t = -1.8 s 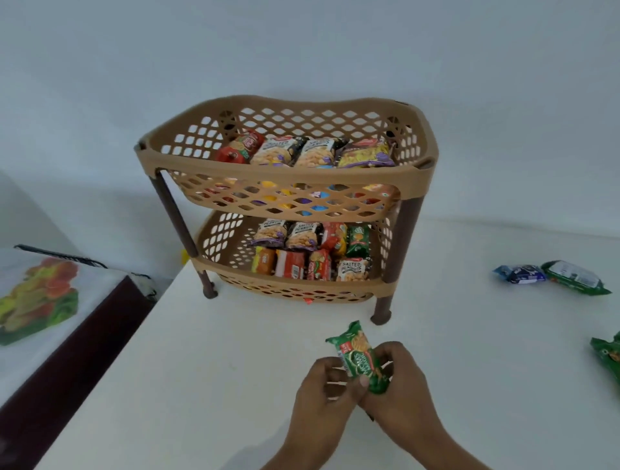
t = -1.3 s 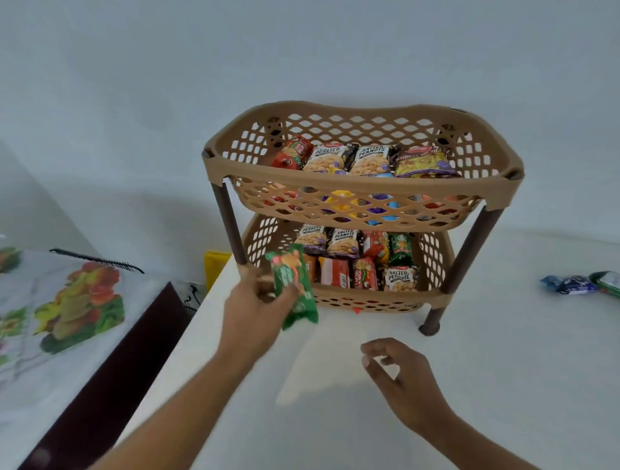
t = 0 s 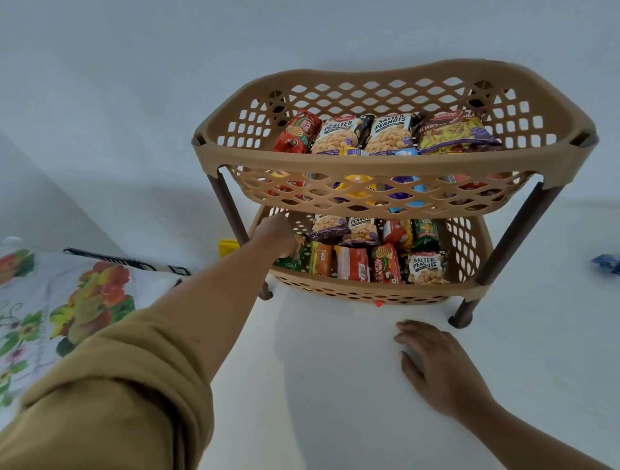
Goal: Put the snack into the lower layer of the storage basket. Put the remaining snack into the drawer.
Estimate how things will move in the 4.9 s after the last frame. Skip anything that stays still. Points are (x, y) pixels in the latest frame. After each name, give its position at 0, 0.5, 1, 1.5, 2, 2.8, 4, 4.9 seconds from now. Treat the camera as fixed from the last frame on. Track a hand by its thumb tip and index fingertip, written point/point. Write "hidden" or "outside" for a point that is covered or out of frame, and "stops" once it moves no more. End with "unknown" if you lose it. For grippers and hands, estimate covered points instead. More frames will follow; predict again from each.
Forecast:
left hand: (285, 245)/(280, 237) (349, 315)/(342, 295) (377, 405)/(358, 363) (359, 463)/(349, 419) outside outside outside outside
right hand: (404, 361)/(398, 345) (405, 359)/(398, 342) (406, 370)/(395, 335) (417, 387)/(403, 345) (451, 442)/(438, 393) (457, 455)/(442, 403) outside/(437, 435) outside

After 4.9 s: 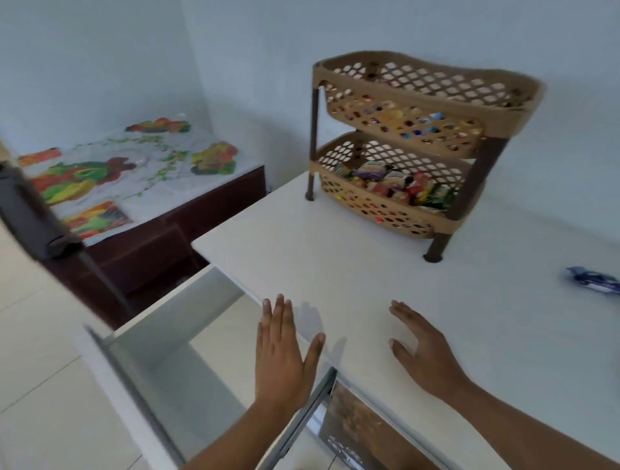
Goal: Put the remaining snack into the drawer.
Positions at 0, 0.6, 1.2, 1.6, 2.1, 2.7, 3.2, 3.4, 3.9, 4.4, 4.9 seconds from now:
green biscuit packet: hidden outside (618, 348) (566, 336) (522, 326) (444, 309) (250, 292) (208, 304) (206, 340) (216, 354) (217, 362)
green and white snack packet: hidden outside outside outside outside outside (400, 274) (287, 296) (245, 347) (256, 354) (253, 359)
left hand: (320, 333)/(286, 299) (541, 365)/(506, 317) (589, 339)/(544, 329) (550, 331)/(537, 335) (509, 325)/(485, 318) (433, 312)/(412, 303) (254, 300)/(244, 290) (216, 312)/(207, 303) (216, 347)/(205, 345) (220, 362)/(211, 360) (217, 373)/(210, 369)
right hand: (393, 342)/(391, 307) outside (601, 353)/outside (567, 339)/(565, 318) outside outside (395, 287)/(405, 270) (290, 322)/(292, 291) (244, 355)/(249, 352) (256, 359)/(263, 353) (249, 364)/(263, 357)

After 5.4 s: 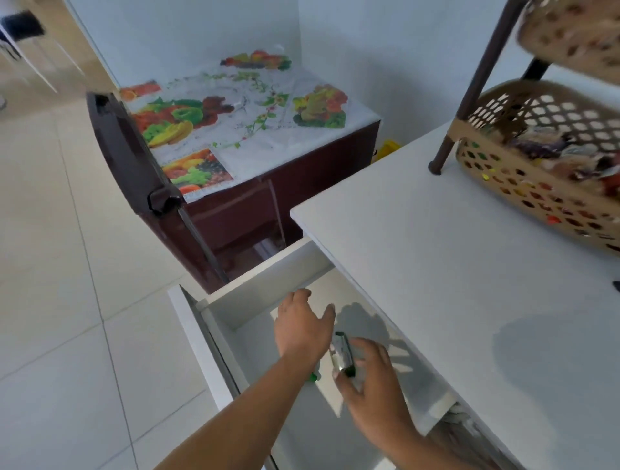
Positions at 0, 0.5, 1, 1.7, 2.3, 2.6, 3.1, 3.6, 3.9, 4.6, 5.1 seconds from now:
blue cookie packet: outside outside outside outside outside (451, 367) (284, 316) (280, 323) (281, 320) (302, 396) (302, 396)
white drawer: (305, 359) (305, 359) (305, 359) (305, 359) (305, 359) (305, 359) (305, 359) (305, 359) (305, 359) (318, 386) (333, 372)
left hand: (329, 301)/(307, 289) (596, 358)/(544, 302) outside/(575, 332) outside/(578, 333) outside (438, 352)/(429, 348) (270, 315)/(273, 325) (282, 335)/(269, 333) (275, 319)/(257, 331) (238, 435)/(253, 443) (283, 399)/(291, 388)
right hand: (334, 370)/(344, 338) outside outside outside outside (513, 391)/(500, 345) (425, 309)/(426, 285) stops

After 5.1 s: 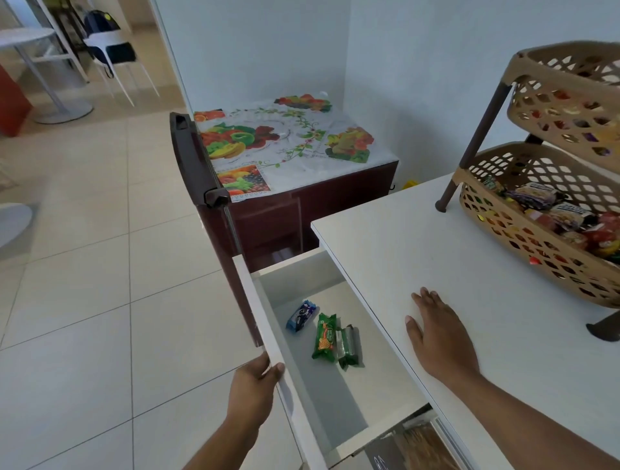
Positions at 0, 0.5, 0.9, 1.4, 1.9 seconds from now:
white drawer: (325, 354) (341, 334) (352, 327) (338, 302) (338, 302)
left hand: (280, 365)/(288, 357) (349, 332)/(328, 319) (360, 328)/(382, 281) (377, 323)/(398, 292) (378, 323)/(397, 291)
right hand: (411, 317)/(416, 294) (368, 346)/(414, 301) (381, 361)/(412, 310) (401, 356)/(411, 313) (399, 355)/(414, 312)

